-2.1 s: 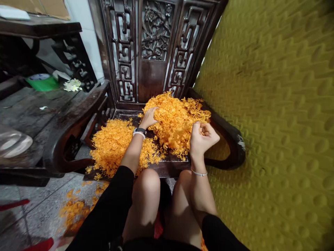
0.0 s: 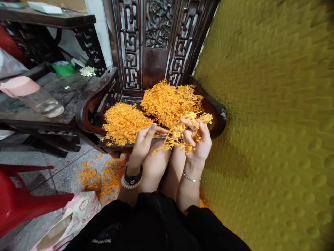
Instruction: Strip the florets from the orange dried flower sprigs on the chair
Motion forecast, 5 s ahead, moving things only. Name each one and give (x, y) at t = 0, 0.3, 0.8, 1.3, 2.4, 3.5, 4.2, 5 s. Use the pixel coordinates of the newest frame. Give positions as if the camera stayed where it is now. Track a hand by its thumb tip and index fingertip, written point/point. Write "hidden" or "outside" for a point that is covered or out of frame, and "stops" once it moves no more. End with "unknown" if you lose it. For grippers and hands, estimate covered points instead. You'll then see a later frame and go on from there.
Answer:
orange flower sprig: (183, 132) (174, 143) (163, 137) (168, 140) (162, 145) (160, 150) (165, 136) (166, 135)
left hand: (154, 125)/(164, 129) (170, 139)/(170, 137) (151, 123)/(151, 131) (161, 141)/(162, 134) (158, 136)/(165, 132) (152, 129)/(157, 132) (156, 139)/(150, 152) (154, 139)/(159, 135)
right hand: (202, 122)/(198, 129) (193, 124)/(191, 132) (181, 130)/(184, 136) (214, 136)/(220, 124) (177, 139)/(174, 133) (161, 137)/(161, 134) (170, 132)/(170, 131) (175, 135)/(172, 128)

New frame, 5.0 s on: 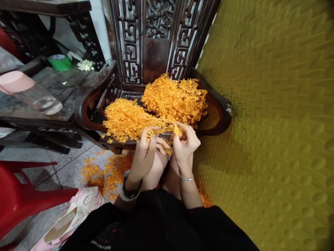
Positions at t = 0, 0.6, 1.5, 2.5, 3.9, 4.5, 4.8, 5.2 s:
orange flower sprig: (168, 132) (173, 136) (173, 143) (162, 160) (171, 147) (166, 152) (164, 155) (167, 151)
left hand: (156, 137)/(161, 132) (168, 141)/(163, 152) (157, 132)/(158, 131) (164, 138)/(152, 145) (144, 137)/(148, 154) (155, 140)/(161, 139) (160, 140)/(168, 143) (164, 144)/(169, 145)
right hand: (178, 133)/(175, 125) (175, 133)/(173, 130) (181, 124)/(180, 126) (167, 132)/(167, 142) (198, 138)/(192, 148) (187, 135)/(176, 142) (172, 141)/(175, 138) (166, 140)/(167, 146)

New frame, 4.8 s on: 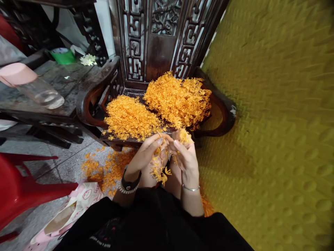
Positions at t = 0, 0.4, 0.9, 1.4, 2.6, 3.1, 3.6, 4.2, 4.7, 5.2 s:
orange flower sprig: (166, 155) (169, 150) (168, 157) (172, 157) (168, 162) (191, 158) (179, 155) (168, 152) (163, 149) (164, 170)
left hand: (162, 139)/(170, 142) (166, 144)/(171, 144) (165, 143)/(159, 156) (156, 137)/(153, 153) (163, 146)/(154, 159) unknown
right hand: (174, 140)/(177, 138) (169, 140)/(169, 145) (164, 146)/(170, 159) (176, 141)/(178, 157) (162, 151)/(164, 157) (187, 148)/(188, 165) unknown

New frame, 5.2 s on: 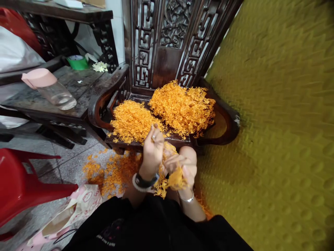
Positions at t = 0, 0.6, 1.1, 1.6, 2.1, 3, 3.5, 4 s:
orange flower sprig: (170, 174) (162, 154) (162, 160) (171, 164) (169, 145) (177, 156) (184, 136) (182, 141)
left hand: (153, 125)/(159, 128) (160, 139)/(161, 148) (163, 139)/(156, 154) (144, 131)/(148, 152) (160, 139)/(166, 147) (142, 112)/(144, 114) (143, 105)/(137, 98) (179, 144)/(177, 141)
right hand: (178, 160)/(172, 175) (169, 144)/(171, 158) (163, 149)/(171, 159) (179, 149)/(183, 162) (176, 137)/(175, 146) (213, 127)/(207, 129) (220, 115)/(208, 107) (209, 117)/(202, 107)

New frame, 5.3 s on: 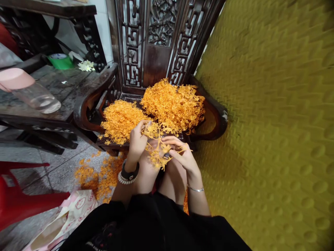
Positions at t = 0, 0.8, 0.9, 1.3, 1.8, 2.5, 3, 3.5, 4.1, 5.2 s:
orange flower sprig: (158, 146) (164, 140) (176, 136) (173, 135) (168, 156) (163, 154) (168, 158) (170, 157) (164, 164) (172, 168)
left hand: (147, 131)/(152, 124) (159, 128)/(155, 119) (153, 127)/(150, 121) (157, 133)/(158, 127) (158, 137)/(156, 152) (158, 134)/(159, 134) (163, 141)/(160, 150) (158, 135)/(162, 132) (161, 136)/(159, 149) (174, 152)/(167, 155)
right hand: (170, 152)/(164, 145) (173, 131)/(168, 136) (182, 128)/(174, 132) (170, 134)/(170, 144) (184, 142)/(182, 162) (167, 140)/(165, 149) (172, 136)/(169, 145) (176, 139)/(173, 149) (175, 143)/(177, 159) (166, 162)/(179, 162)

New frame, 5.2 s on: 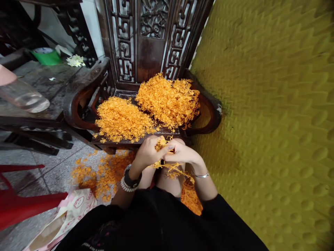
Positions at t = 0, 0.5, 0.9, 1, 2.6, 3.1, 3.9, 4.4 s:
orange flower sprig: (168, 162) (164, 166) (161, 170) (160, 169) hidden (164, 172) (161, 136) (174, 115)
left hand: (170, 146)/(164, 149) (158, 137)/(155, 153) (153, 131)/(155, 145) (152, 129)/(154, 144) unknown
right hand: (162, 156)/(175, 155) (159, 145)/(169, 158) (164, 149)/(171, 164) (163, 148)/(170, 163) (180, 123)/(177, 126) (194, 131)/(184, 137) (193, 98)/(184, 103) (197, 83)/(189, 85)

